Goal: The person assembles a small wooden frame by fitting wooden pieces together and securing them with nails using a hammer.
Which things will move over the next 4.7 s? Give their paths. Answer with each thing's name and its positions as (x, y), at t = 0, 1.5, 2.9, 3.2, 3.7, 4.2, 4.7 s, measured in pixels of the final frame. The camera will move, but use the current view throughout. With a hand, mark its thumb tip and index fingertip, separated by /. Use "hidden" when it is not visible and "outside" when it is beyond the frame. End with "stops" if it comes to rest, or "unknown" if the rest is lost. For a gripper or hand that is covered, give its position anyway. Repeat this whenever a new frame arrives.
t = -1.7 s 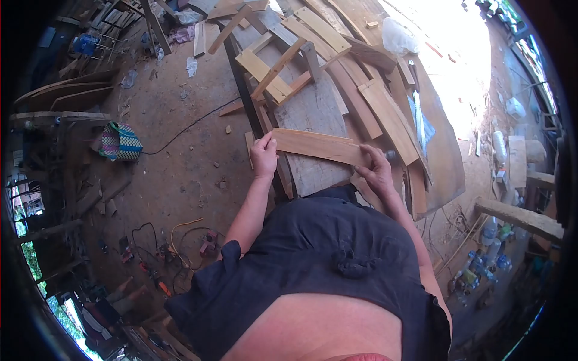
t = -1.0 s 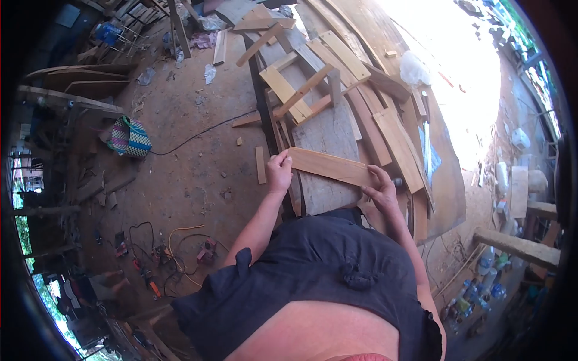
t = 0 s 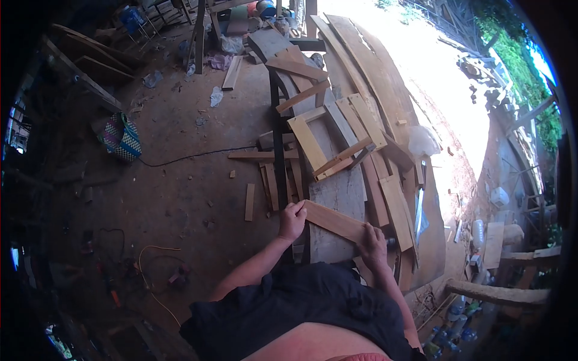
long thin wooden plank: hidden (421, 216) (424, 218) (418, 212) (408, 212) (411, 218) (424, 210)
wide yellowish wooden board: (397, 212) (397, 212) (401, 207) (398, 204) (388, 203) (390, 205) (379, 208)
left hand: (304, 209)/(304, 202) (311, 203)/(309, 195) (314, 204)/(312, 197) (308, 201)/(305, 193) (308, 202)/(305, 195) (312, 204)/(309, 195) (308, 201)/(304, 193)
right hand: (360, 246)/(369, 223) (373, 243)/(388, 225) (413, 244)/(415, 242) (417, 242)/(421, 237) (408, 235)/(407, 235) (417, 231)/(415, 233) (429, 233)/(429, 235)

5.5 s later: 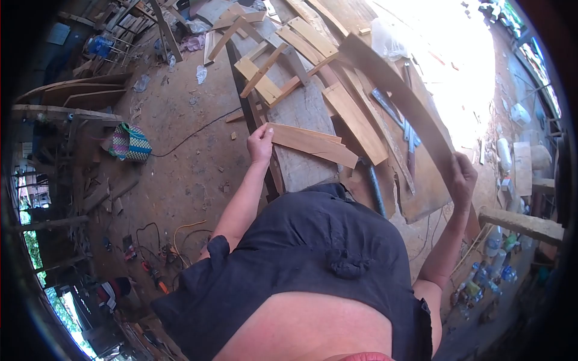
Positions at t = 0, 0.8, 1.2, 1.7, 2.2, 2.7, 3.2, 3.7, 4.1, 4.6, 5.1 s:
long thin wooden plank: (421, 122) (356, 165) (358, 158) (397, 121) (390, 122) stops
try square with dark handle and metal blade: (407, 79) (407, 79) (407, 79) (407, 79) (407, 79) (407, 79) (408, 91) (427, 90) (448, 91) (413, 131) (417, 152)
right hand: (453, 158)/(450, 157) (381, 168)/(377, 162) (386, 161)/(383, 157) (413, 153)/(413, 147) (419, 137)/(420, 136) (409, 94)/(418, 92) (407, 84)/(412, 82) (432, 77)/(434, 80) (456, 91)/(454, 86) (420, 142)/(421, 133) (414, 164)/(417, 151)

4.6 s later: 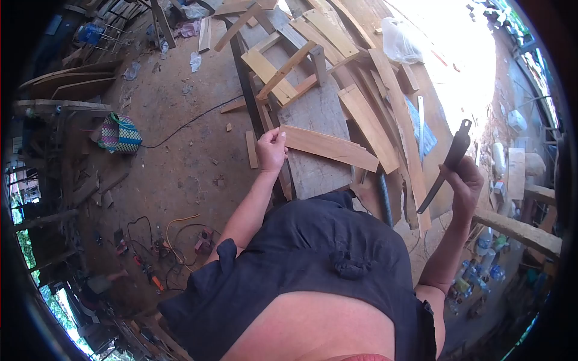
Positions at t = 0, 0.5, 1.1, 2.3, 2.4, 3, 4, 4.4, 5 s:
short wide wooden board: (330, 148) (329, 147) (329, 147) (372, 121) stops
try square with dark handle and metal blade: (448, 164) (450, 186) (427, 187) (440, 163) (441, 167) (429, 159) (431, 190) stops
clear plastic bag of nails: (401, 42) (401, 42) (401, 42) (401, 42) (401, 42) (401, 42) (407, 39) (440, 43) (454, 168)
left hand: (283, 133)/(282, 131) (282, 134)/(280, 130) (283, 134)/(280, 129) (327, 115)/(322, 103) (319, 118)/(313, 103) (310, 151)/(312, 141) (319, 146)/(317, 139) stops
right hand: (446, 169)/(448, 160) (439, 190)/(443, 178) (441, 205)/(436, 192) (434, 180)/(438, 171) (436, 179)/(440, 170) (430, 166)/(435, 158) (417, 23)/(416, 25) (465, 35)/(462, 31) (479, 189)/(482, 188)

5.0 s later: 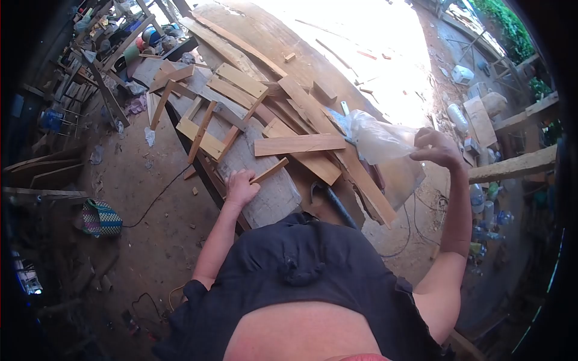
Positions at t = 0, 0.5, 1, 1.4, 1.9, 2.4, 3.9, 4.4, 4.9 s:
clear plastic bag of nails: (387, 152) (371, 144) (355, 140) (362, 149) (367, 151) (370, 143) (372, 144) (376, 145) (370, 145)
left hand: (255, 186)/(253, 182) (256, 187)/(252, 176) (350, 151)/(349, 131) (347, 150)/(345, 141) (358, 162)/(359, 134) (355, 160)/(354, 134) (362, 162)/(357, 136) (368, 172)/(362, 140) (364, 177)/(359, 142)
right hand: (415, 157)/(421, 155) (382, 174)/(393, 164) (366, 155)/(359, 145) (383, 166)/(379, 161) (363, 152)/(360, 147) (378, 141)/(377, 130) (378, 140)/(371, 132) (381, 139)/(377, 129) (375, 136)/(372, 124)

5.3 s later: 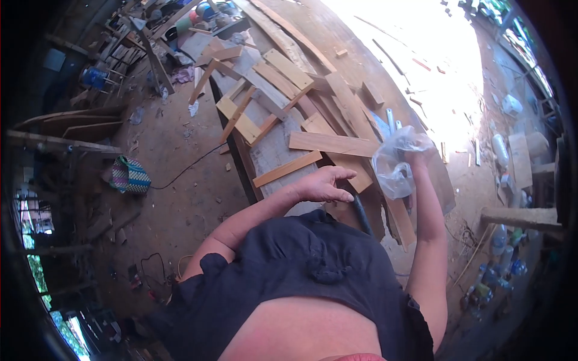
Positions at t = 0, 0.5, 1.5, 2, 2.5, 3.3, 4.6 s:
narrow wooden slat: (287, 169) (287, 169) (287, 169) (287, 170) (252, 178) (250, 183) (255, 180)
small chair-like wooden frame: (257, 94) (257, 94) (254, 98) (255, 96) (248, 119) (253, 140) (247, 140)
left hand: (351, 200)/(354, 175) (220, 150)/(228, 145) (218, 130)/(227, 139) (225, 121)/(230, 134) (251, 146)/(249, 161) (257, 159)/(267, 171) (242, 185)/(256, 176)
right hand: (409, 141)/(410, 141) (412, 162)/(413, 154) (320, 183)/(322, 182) (311, 156)/(312, 156) (281, 169)/(281, 168) (276, 184)/(276, 182) (263, 171)/(265, 179)

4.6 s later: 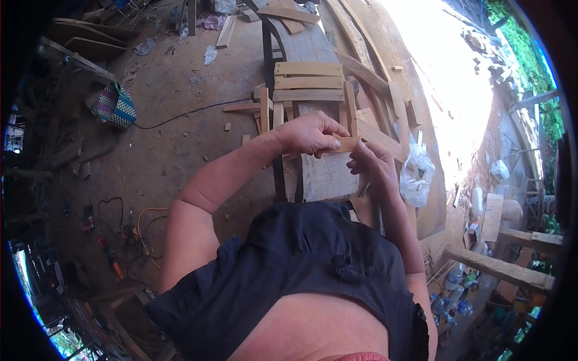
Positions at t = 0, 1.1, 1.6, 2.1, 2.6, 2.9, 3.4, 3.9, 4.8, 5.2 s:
short wide wooden board: (379, 140) (379, 140) (379, 140) (379, 140) (379, 140) (383, 138) (379, 138) (397, 111) (419, 118) (419, 118)
narrow wooden slat: (331, 145) (300, 137) (308, 140) (310, 141) (315, 137) (315, 134) (314, 128) (317, 127) (319, 146) (304, 162)
small chair-like wooden frame: (308, 104) (302, 103) (309, 103) (315, 104) (321, 107) (323, 106) (327, 102) (333, 98) (351, 115) (357, 125)
left hand: (337, 145)/(348, 142) (321, 131)/(338, 133) (344, 136)/(349, 134) (347, 135)/(356, 130) (354, 137)/(359, 134) (352, 138)/(354, 135) (352, 136)/(352, 133) (353, 136)/(353, 133) (349, 140)/(353, 138) (339, 149)/(338, 152)
right hand: (363, 140)/(352, 149) (360, 141)/(352, 150) (362, 141)/(354, 149) (362, 143)/(356, 151) (365, 144)/(357, 154) (382, 152)/(380, 154) (385, 154)/(394, 134) (401, 130)/(413, 116) (389, 195)/(393, 184) (366, 246)/(370, 241)

